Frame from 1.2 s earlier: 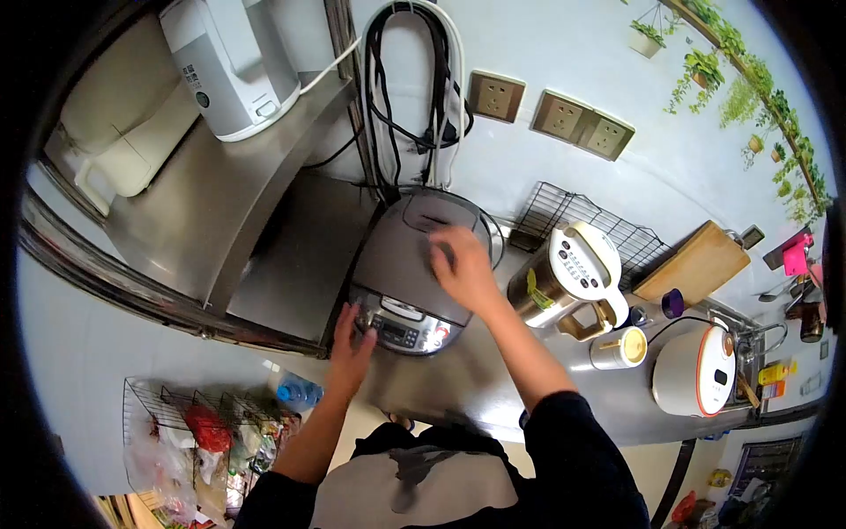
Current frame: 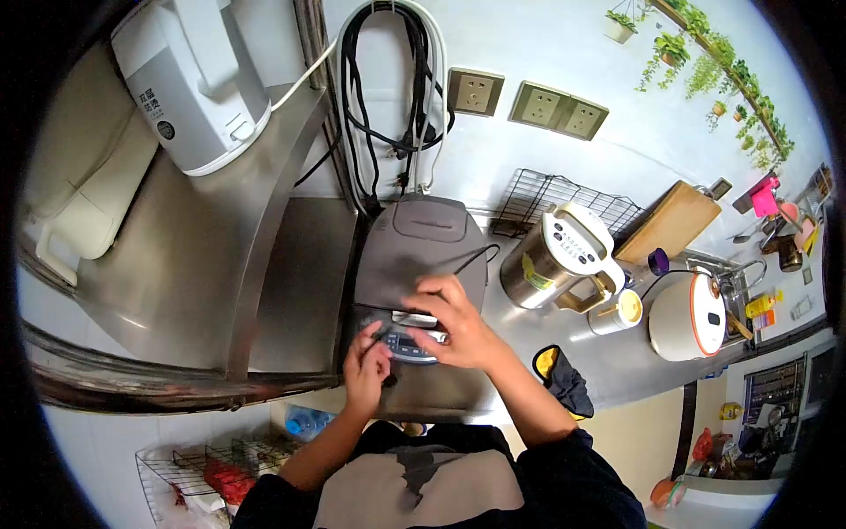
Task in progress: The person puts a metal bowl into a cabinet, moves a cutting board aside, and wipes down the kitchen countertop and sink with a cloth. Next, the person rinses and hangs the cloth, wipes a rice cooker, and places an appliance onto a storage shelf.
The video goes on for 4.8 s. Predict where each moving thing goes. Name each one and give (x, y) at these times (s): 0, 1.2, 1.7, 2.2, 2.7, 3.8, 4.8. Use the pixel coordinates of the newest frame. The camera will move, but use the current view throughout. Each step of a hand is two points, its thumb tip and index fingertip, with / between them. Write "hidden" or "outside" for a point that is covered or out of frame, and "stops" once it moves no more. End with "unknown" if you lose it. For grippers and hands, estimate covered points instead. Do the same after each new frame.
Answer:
dark gray rice cooker: (420, 275) (417, 279) (419, 290) (382, 297) (334, 282) (313, 269) (297, 268)
black rice cooker power cord: (465, 262) (414, 278) (410, 294) (390, 296) (323, 276) (299, 269) (276, 282)
left hand: (378, 345)/(377, 324) (389, 359)/(395, 341) (392, 361)/(393, 348) (391, 403)/(392, 374) (326, 370)/(332, 348) (298, 361)/(305, 340) (267, 349)/(275, 328)
right hand: (413, 335)/(410, 307) (462, 200)/(455, 203) (470, 211)/(461, 213) (424, 182)/(407, 191) (363, 170)/(356, 187) (346, 172)/(349, 191) (325, 178)/(333, 183)

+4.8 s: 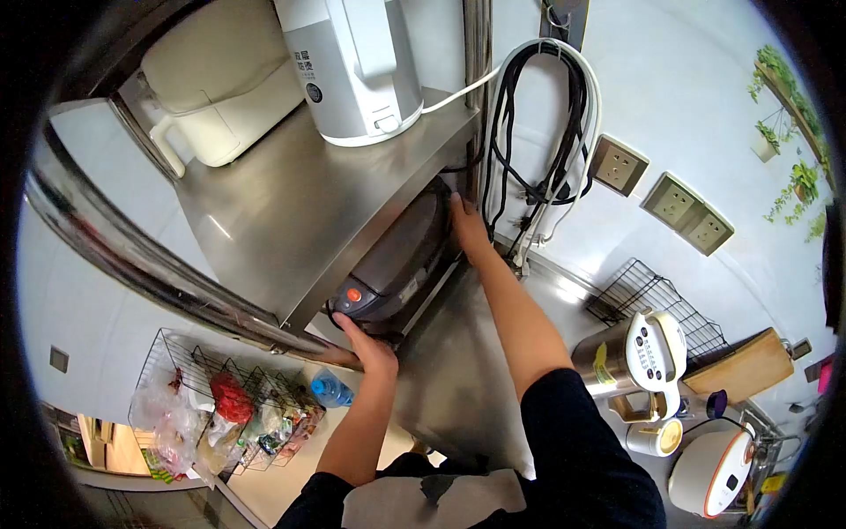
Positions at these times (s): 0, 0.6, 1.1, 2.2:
black rice cooker power cord: (370, 264) (380, 339) (434, 232) (384, 259)
left hand: (333, 317)/(350, 302) (335, 316)/(370, 297) (412, 372)/(407, 347) (405, 401)/(414, 386)
right hand: (453, 193)/(459, 199) (398, 358)/(396, 327) (374, 261)/(370, 248) (410, 266)/(411, 250)

